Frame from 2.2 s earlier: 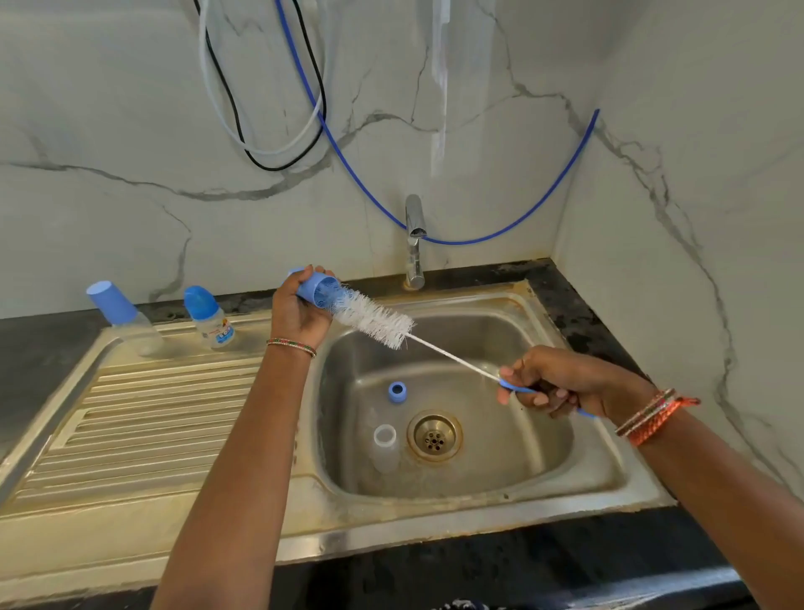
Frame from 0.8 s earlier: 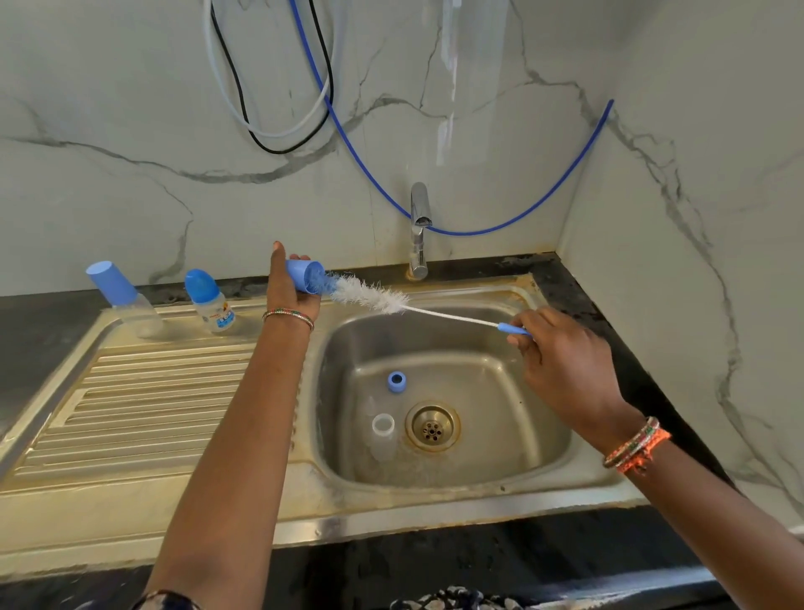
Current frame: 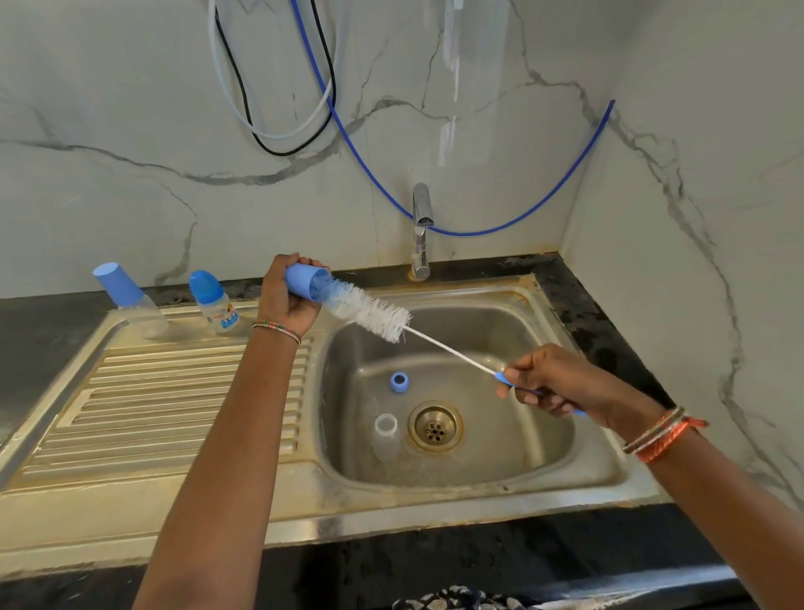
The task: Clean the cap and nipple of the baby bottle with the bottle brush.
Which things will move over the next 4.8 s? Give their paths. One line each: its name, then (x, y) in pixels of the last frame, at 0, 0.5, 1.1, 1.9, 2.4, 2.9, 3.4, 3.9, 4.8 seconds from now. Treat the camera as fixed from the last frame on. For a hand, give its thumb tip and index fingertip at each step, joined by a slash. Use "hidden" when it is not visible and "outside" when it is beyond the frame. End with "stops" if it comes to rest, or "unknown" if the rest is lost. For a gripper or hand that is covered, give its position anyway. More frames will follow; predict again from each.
blue and white bottle brush: (430, 340) (435, 340) (441, 334) (431, 369) (429, 358) (430, 363) (433, 366) (432, 367) (493, 359)
light blue bottle cap: (306, 282) (313, 274) (314, 297) (325, 312) (320, 318) (311, 316) (320, 320) (322, 323) (340, 333)
left hand: (304, 258)/(303, 265) (306, 246)/(308, 255) (311, 273)/(305, 282) (315, 294)/(333, 300) (317, 301)/(321, 308) (310, 293)/(313, 306) (317, 299)/(331, 309) (320, 300)/(324, 306) (328, 303)/(335, 324)
right hand: (507, 368)/(500, 386) (511, 371)/(504, 397) (522, 352)/(514, 361) (504, 386)/(503, 406) (505, 380)/(494, 392) (498, 389)/(491, 408) (503, 384)/(496, 405) (501, 395)/(492, 414) (556, 386)/(558, 411)

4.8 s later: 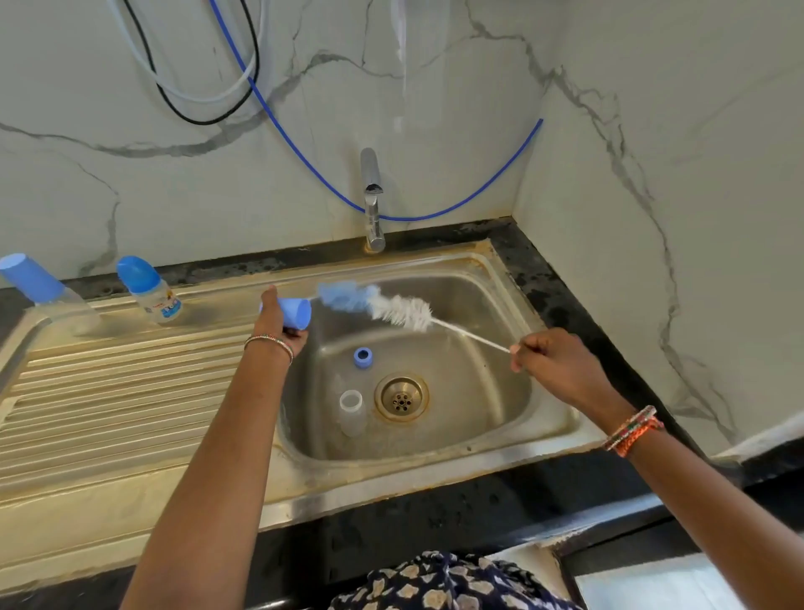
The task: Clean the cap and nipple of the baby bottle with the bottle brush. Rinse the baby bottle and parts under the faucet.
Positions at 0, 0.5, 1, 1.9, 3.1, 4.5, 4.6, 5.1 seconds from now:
blue and white bottle brush: (452, 327) (576, 317) stops
light blue bottle cap: (293, 313) (406, 332) (426, 351) hidden (401, 429) stops
clear baby bottle body: (352, 413) (352, 413) (352, 413) (352, 413) (361, 282) (370, 278) (370, 276) (359, 266)
left hand: (277, 282)/(287, 303) (408, 319)/(404, 317) (428, 337)/(423, 330) (322, 394)/(321, 382) (357, 270)/(370, 279) (389, 285)/(366, 273) (390, 287)/(367, 271) (363, 289)/(350, 264)
right hand: (512, 347)/(515, 371) (611, 379)/(601, 378) (556, 346)/(556, 338) (378, 430)/(370, 386) (373, 230)/(367, 237) (364, 249)/(378, 273) (367, 242)/(376, 269) (376, 233)/(374, 255)

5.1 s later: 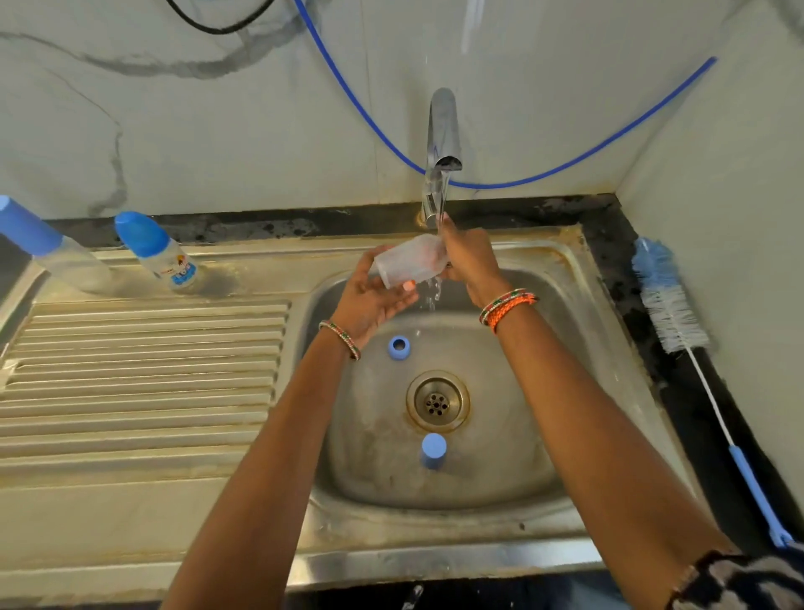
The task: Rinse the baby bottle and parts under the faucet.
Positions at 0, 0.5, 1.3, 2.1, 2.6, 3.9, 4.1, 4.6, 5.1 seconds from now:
clear baby bottle body: (410, 260) (399, 262) (392, 259) (398, 254) (400, 259) (403, 258) (415, 257) (431, 238) (420, 238)
left hand: (411, 291)/(398, 254) (401, 291)/(382, 255) (380, 258)/(377, 257) (400, 258)/(380, 248) (412, 277)/(389, 242) (373, 255)/(413, 277) (392, 240)/(416, 270) (412, 262)/(444, 275) (382, 216)/(424, 231)
right hand: (437, 215)/(429, 241) (423, 224)/(414, 240) (424, 240)/(406, 242) (431, 251)/(418, 242) (429, 235)/(417, 243) (417, 216)/(414, 229) (422, 204)/(428, 250) (409, 211)/(428, 207) (403, 231)/(411, 211)

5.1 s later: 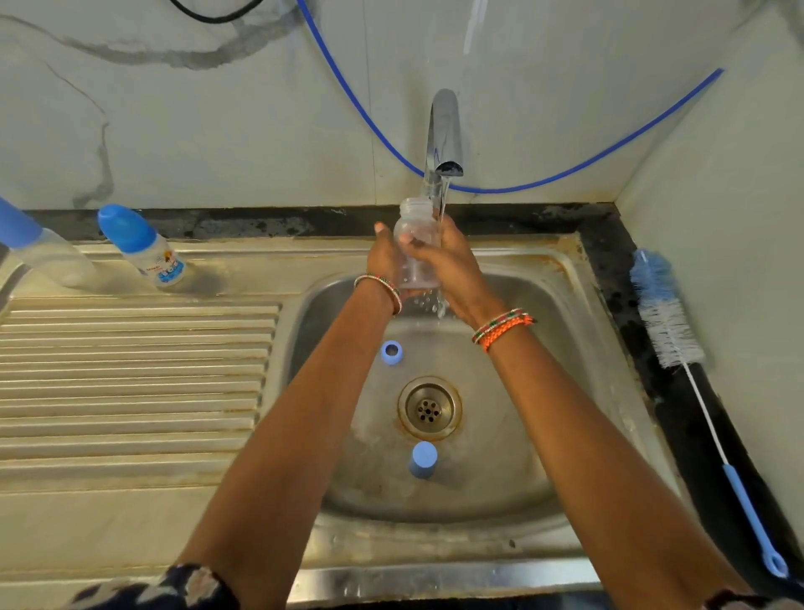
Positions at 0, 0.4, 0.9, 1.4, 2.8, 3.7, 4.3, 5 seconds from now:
clear baby bottle body: (417, 243) (424, 243) (424, 240) (417, 250) (421, 281) (415, 291) (422, 258) (412, 268)
left hand: (378, 219)/(421, 235) (384, 214)/(430, 225) (383, 224)/(426, 230) (401, 219)/(436, 236) (401, 278)/(400, 268) (371, 292)/(378, 280) (398, 263)/(401, 254) (379, 279)/(392, 269)
right hand: (400, 236)/(409, 215) (437, 210)/(420, 208) (431, 211)/(413, 220) (426, 223)/(414, 232) (404, 268)/(424, 247) (400, 286)/(418, 272) (443, 257)/(424, 262) (431, 256)/(418, 263)

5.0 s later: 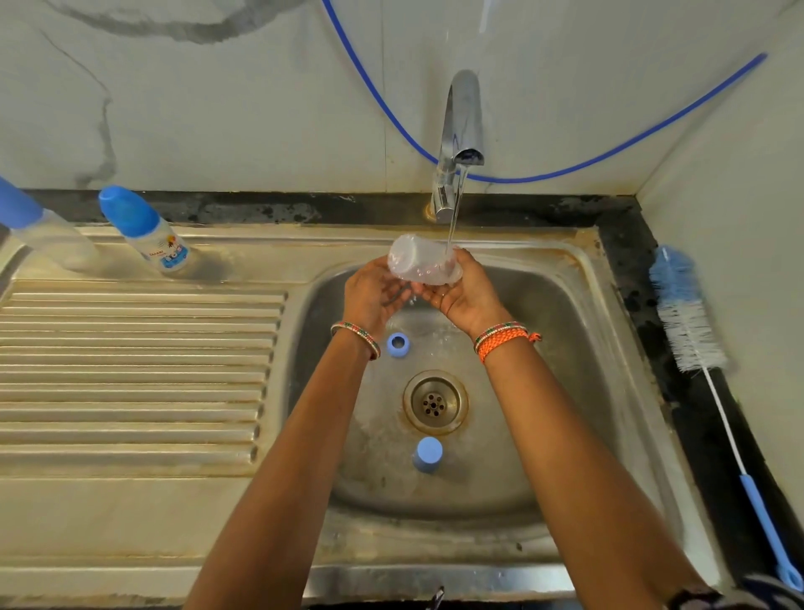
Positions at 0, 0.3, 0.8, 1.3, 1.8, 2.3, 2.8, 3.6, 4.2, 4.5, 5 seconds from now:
clear baby bottle body: (423, 260) (406, 289) (431, 276) (431, 281) (436, 273) (441, 263) (425, 262) (435, 273) (450, 335) (310, 382) outside
left hand: (388, 271)/(403, 261) (384, 289)/(396, 292) (401, 283)/(411, 285) (383, 293)/(394, 289) (379, 294)/(392, 289) (362, 301)/(375, 294) (360, 311)/(375, 305) (436, 282)/(413, 255) (450, 344)/(421, 295) (242, 378)/(232, 357) outside
right hand: (443, 248)/(429, 255) (414, 254)/(417, 246) (423, 261)/(440, 243) (421, 278)/(438, 255) (425, 268)/(442, 241) (433, 263)/(445, 249) (425, 261)/(440, 249) (452, 298)/(437, 296) (428, 350)/(447, 315) (298, 394)/(317, 346) outside

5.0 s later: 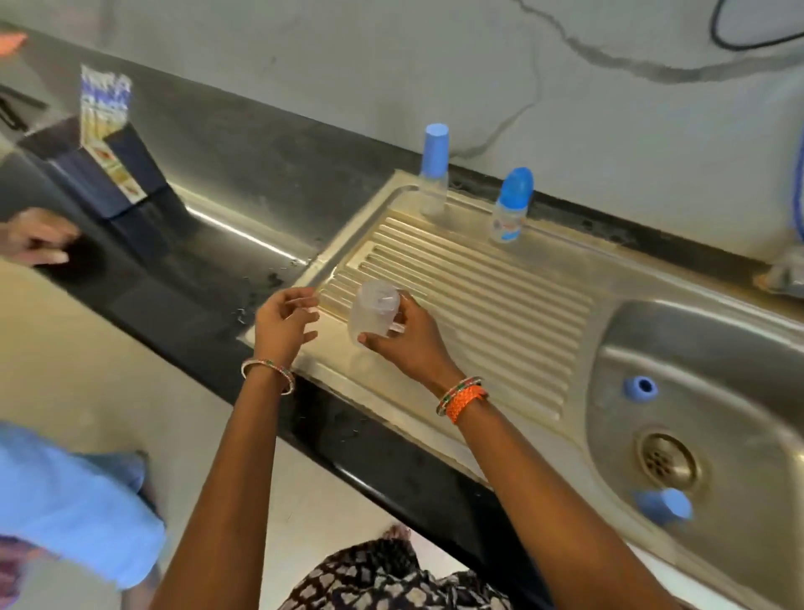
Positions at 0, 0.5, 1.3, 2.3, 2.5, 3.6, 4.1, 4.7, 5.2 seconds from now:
clear baby bottle body: (373, 312) (295, 309) (324, 317) hidden hidden hidden hidden hidden hidden
blue bottle collar ring: (641, 387) (641, 387) (641, 387) (793, 347) (801, 332) outside outside outside (799, 307)
left hand: (309, 312)/(315, 293) (253, 303)/(258, 285) (625, 344)/(647, 338) (759, 324)/(756, 334) outside/(802, 320) (791, 280)/outside outside outside outside
right hand: (360, 339)/(376, 294) (291, 335)/(303, 294) (696, 391)/(677, 376) (787, 330)/(799, 340) outside/(781, 314) (803, 320)/(800, 313) (801, 353)/(795, 318) outside outside

